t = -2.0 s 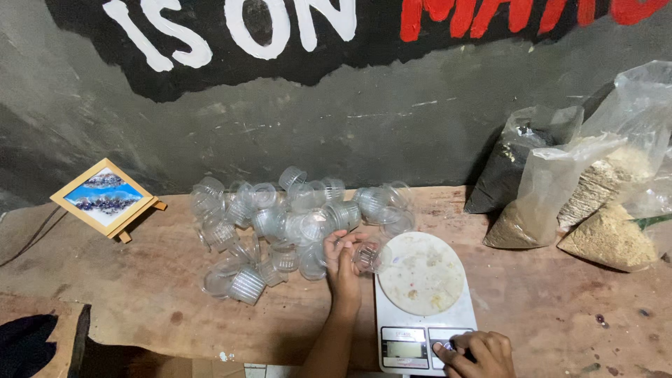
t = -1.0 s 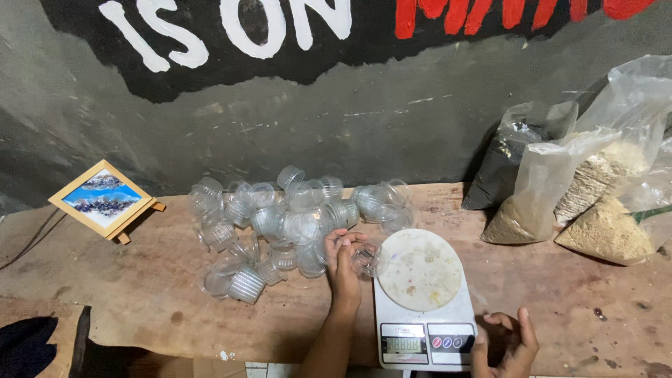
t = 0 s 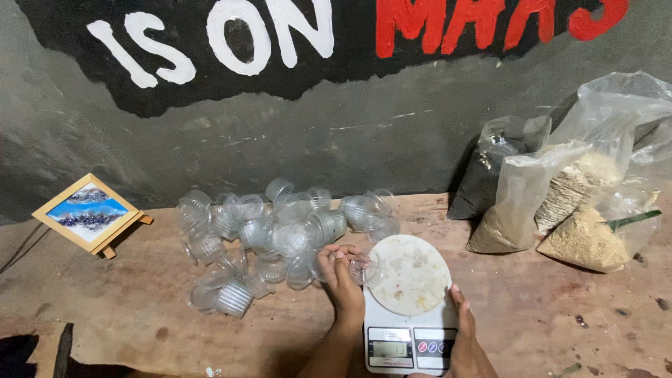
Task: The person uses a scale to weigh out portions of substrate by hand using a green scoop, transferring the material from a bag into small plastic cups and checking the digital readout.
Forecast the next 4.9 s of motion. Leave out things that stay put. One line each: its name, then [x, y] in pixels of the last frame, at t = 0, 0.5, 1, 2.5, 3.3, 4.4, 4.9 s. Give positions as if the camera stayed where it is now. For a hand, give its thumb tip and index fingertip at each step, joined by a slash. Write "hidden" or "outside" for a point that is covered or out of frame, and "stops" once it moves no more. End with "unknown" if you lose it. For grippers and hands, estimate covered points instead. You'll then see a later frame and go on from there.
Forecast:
small clear plastic cup with lid: [363, 270] [398, 265] [400, 267] [401, 269] [398, 271] stops
small plastic bag of yellowish substrate: [586, 242] [586, 242] [586, 242] [478, 272] stops
green plastic scoop: [627, 220] [627, 220] [627, 220] hidden [517, 241] [500, 256] [521, 250]
left hand: [339, 256]/[339, 251] [398, 249]/[383, 242] [409, 288]/[368, 220] [409, 288]/[383, 225] [410, 290]/[392, 239] [404, 294]/[400, 258] [402, 293]/[398, 257]
right hand: [439, 347]/[468, 288] [422, 374]/[474, 295] [452, 337]/[489, 283] [483, 259]/[493, 261] [533, 228]/[546, 245] [518, 245]/[521, 260] [547, 237]/[541, 243]

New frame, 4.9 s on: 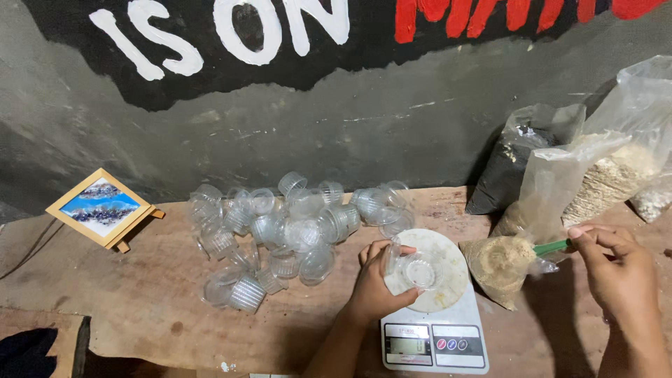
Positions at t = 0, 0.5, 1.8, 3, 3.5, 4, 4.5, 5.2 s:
green plastic scoop: [546, 249] [507, 239] [543, 246] [569, 239] [504, 241] [467, 249] [458, 252] [454, 252]
right hand: [573, 234]/[567, 240] [525, 223]/[524, 249] [569, 233]/[564, 239] [616, 228]/[603, 232] [544, 224]/[532, 229] [499, 234]/[492, 256] [481, 239]/[475, 244] [476, 241]/[471, 247]

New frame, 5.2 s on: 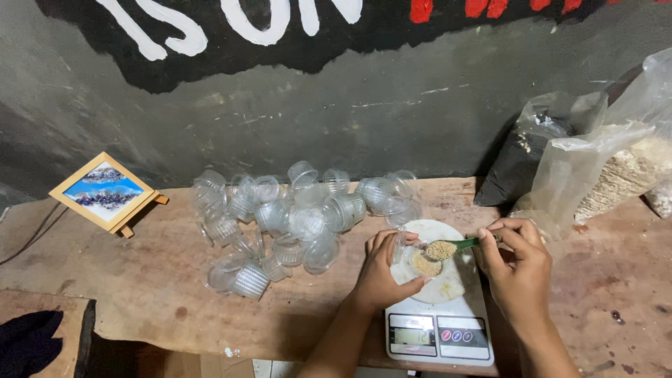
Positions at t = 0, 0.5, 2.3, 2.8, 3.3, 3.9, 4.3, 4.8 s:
small plastic bag of yellowish substrate: [506, 265] [506, 265] [506, 265] [506, 265] [507, 262] [492, 240] [493, 236] [496, 232]
green plastic scoop: [463, 244] [464, 244] [487, 242] [561, 237] [507, 244] [502, 210] [513, 226] [519, 228]
right hand: [485, 233]/[480, 239] [486, 234]/[480, 240] [523, 251]/[527, 254] [604, 222]/[600, 221] [518, 230]/[518, 230] [500, 191]/[520, 207] [531, 216]/[542, 225] [548, 217]/[543, 236]

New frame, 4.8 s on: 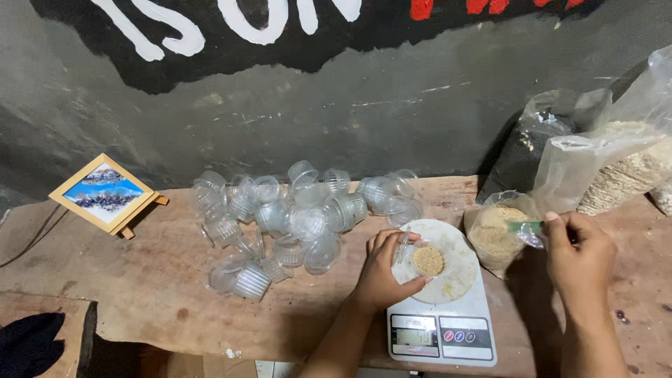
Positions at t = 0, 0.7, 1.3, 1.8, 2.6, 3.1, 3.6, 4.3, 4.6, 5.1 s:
green plastic scoop: [522, 227] [551, 217] [560, 215] [490, 236] [467, 252] stops
left hand: [427, 282]/[416, 240] [427, 282]/[417, 235] [427, 281]/[418, 237] [428, 281]/[418, 236] [427, 280]/[418, 236] [428, 280]/[418, 235] [425, 296]/[402, 220] [343, 241]/[362, 230] stops
right hand: [552, 216]/[546, 235] [533, 245]/[534, 238] [614, 212]/[602, 237] [531, 228]/[526, 259] [491, 246]/[490, 255] [495, 245]/[493, 257] [493, 246]/[492, 257] stops

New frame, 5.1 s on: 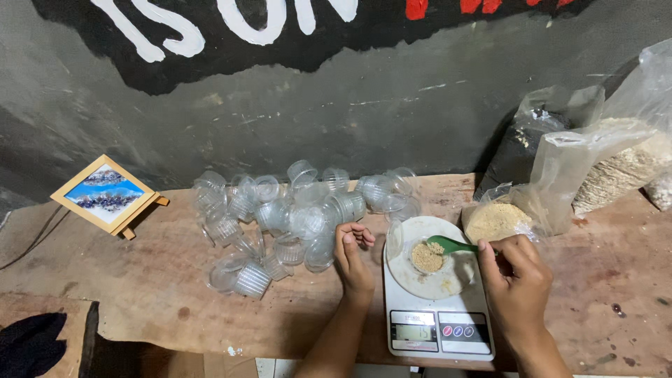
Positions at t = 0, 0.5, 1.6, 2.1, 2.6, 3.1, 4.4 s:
green plastic scoop: [459, 246] [455, 250] [476, 240] [563, 207] [513, 222] [531, 214] [461, 245]
right hand: [485, 243]/[485, 255] [472, 260]/[479, 269] [509, 254]/[521, 274] [599, 209]/[601, 218] [536, 209]/[544, 233] [575, 205]/[563, 220] [498, 235]/[494, 256]

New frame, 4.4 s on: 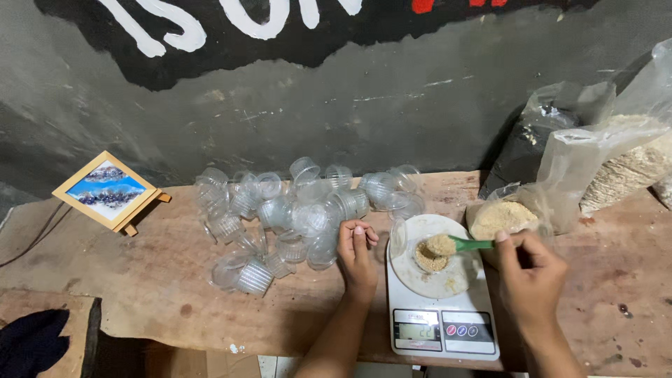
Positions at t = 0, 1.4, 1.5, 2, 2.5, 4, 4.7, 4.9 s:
green plastic scoop: [466, 245] [467, 243] [468, 243] [469, 245] [507, 242] [540, 226] [553, 214] [556, 212]
right hand: [503, 235]/[499, 255] [504, 244]/[503, 259] [503, 246]/[501, 258] [492, 269]/[501, 269] [540, 275]/[541, 272] [561, 217]/[560, 239] [596, 205]/[585, 225] [600, 205]/[587, 224]

